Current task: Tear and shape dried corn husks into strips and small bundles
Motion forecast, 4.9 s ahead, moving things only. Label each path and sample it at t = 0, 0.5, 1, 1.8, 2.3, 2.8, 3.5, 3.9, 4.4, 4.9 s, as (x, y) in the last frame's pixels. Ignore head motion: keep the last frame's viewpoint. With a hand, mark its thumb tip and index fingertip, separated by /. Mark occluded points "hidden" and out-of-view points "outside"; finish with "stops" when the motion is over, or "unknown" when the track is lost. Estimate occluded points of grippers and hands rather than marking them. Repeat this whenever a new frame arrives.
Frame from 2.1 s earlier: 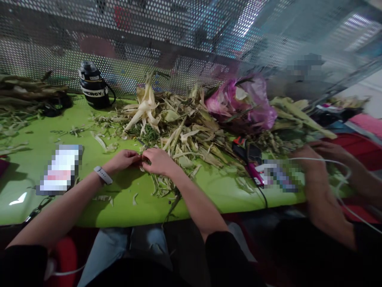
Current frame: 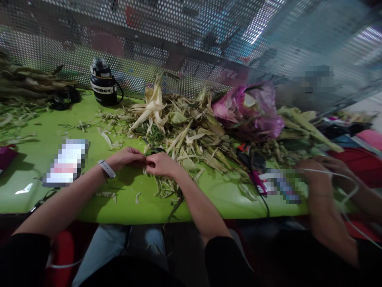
small pale corn husk bundle: (146, 160) (146, 159) (143, 159) (143, 159) (143, 159) (146, 154) (144, 153) stops
left hand: (147, 159)/(146, 162) (146, 163)/(145, 161) (145, 160)/(143, 154) (142, 161)/(144, 157) (139, 159)/(143, 158) (143, 157)/(147, 156) (142, 154)/(143, 153) (139, 154)/(140, 154) (139, 154)/(142, 152) (138, 154)/(139, 153)
right hand: (148, 168)/(149, 168) (149, 164)/(147, 161) (147, 164)/(146, 159) (147, 162)/(145, 158) (149, 162)/(146, 158) (148, 160)/(145, 155) (151, 157)/(148, 154) (148, 157)/(143, 151) (148, 157)/(143, 150) (147, 154)/(143, 151)

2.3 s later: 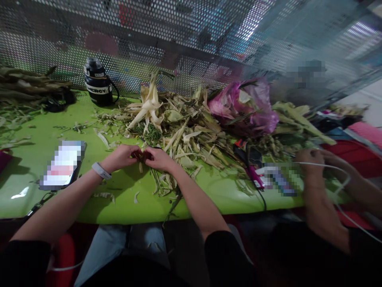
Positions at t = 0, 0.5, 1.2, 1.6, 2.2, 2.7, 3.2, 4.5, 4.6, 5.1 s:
left hand: (137, 159)/(141, 158) (141, 157)/(144, 156) (139, 154)/(140, 153) (136, 154)/(138, 154) (136, 154)/(140, 152) (135, 155)/(137, 153) (134, 154)/(136, 153) (136, 157)/(138, 154) (136, 155)/(137, 152) (134, 153)/(133, 153)
right hand: (146, 162)/(144, 158) (146, 159)/(142, 155) (148, 156)/(145, 154) (145, 156)/(140, 150) (145, 156)/(141, 150) (144, 153)/(140, 151) (144, 155)/(138, 150) (145, 152)/(140, 145) (146, 152)/(141, 148) (147, 159)/(143, 155)

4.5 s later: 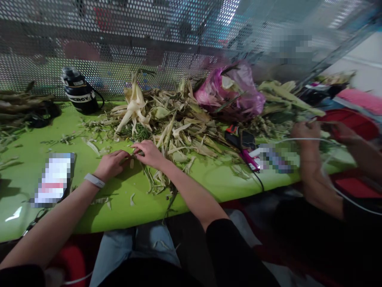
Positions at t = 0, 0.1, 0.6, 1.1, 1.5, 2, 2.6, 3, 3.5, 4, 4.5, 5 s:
right hand: (136, 154)/(130, 149) (137, 154)/(132, 151) (139, 161)/(135, 158) (137, 161)/(139, 159) (137, 162)/(139, 164) (132, 159)/(137, 160) (130, 161)/(134, 162) (131, 158)/(134, 160) (130, 158)/(132, 160) (132, 156)/(132, 158) (131, 157)/(132, 159) (132, 154)/(134, 155)

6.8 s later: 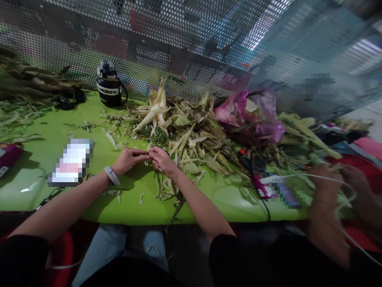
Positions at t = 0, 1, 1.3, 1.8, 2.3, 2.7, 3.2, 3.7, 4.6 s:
small pale corn husk bundle: (148, 155) (146, 154) (147, 154) (145, 153) (140, 148) (146, 151) (154, 148) (152, 153) (152, 145)
left hand: (150, 158)/(149, 156) (146, 157)/(144, 161) (146, 157)/(145, 160) (147, 151)/(144, 153) (140, 145)/(135, 147) (144, 148)/(139, 151) (145, 161)/(150, 142) (151, 164)/(149, 159) (147, 153)/(149, 147)
right hand: (148, 151)/(150, 154) (147, 159)/(149, 159) (149, 158)/(150, 159) (150, 156)/(151, 157) (159, 155)/(159, 158) (156, 146)/(157, 150) (166, 144)/(168, 150) (169, 139)/(169, 146) (173, 136)/(170, 138)

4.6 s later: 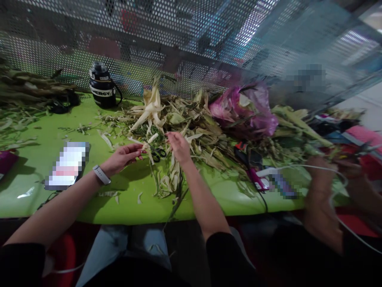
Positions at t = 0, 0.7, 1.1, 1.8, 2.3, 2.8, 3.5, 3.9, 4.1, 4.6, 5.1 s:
small pale corn husk bundle: (147, 144) (141, 141) (124, 132) (125, 132) (103, 119) (99, 120) (130, 134) (138, 139) (140, 140) (139, 141) (134, 140)
black-handled scissors: (155, 153) (155, 153) (155, 153) (155, 153) (156, 153) (166, 156) (161, 150) (154, 151) stops
left hand: (143, 153)/(145, 147) (142, 148)/(143, 150) (126, 134)/(126, 136) (126, 134)/(127, 136) (107, 122)/(108, 124) (103, 121)/(104, 124) (130, 138)/(133, 140) (137, 144)/(140, 146) stops
right hand: (168, 135)/(166, 137) (158, 145)/(159, 142) (158, 159)/(156, 155) (160, 145)/(161, 137) (160, 161)/(162, 153) (174, 162)/(174, 159) (157, 159)/(164, 152) (153, 161)/(159, 153) (153, 162)/(159, 154) (151, 163)/(161, 157) (150, 162)/(161, 158)

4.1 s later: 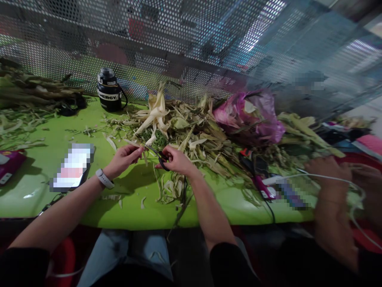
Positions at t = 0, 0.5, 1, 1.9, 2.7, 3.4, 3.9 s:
small pale corn husk bundle: (145, 144) (144, 145) (140, 143) (136, 140) (139, 146) (139, 145) (129, 138)
left hand: (145, 150)/(145, 151) (144, 150)/(144, 152) (143, 150)/(144, 151) (137, 144)/(135, 140) (139, 150)/(138, 144) (140, 150)/(138, 144) (132, 139)/(132, 138)
right hand: (157, 166)/(164, 158) (156, 167)/(166, 161) (154, 166)/(165, 162) (161, 161)/(166, 161) (155, 160)/(162, 154) (156, 158)/(164, 155) (158, 160)/(157, 169)

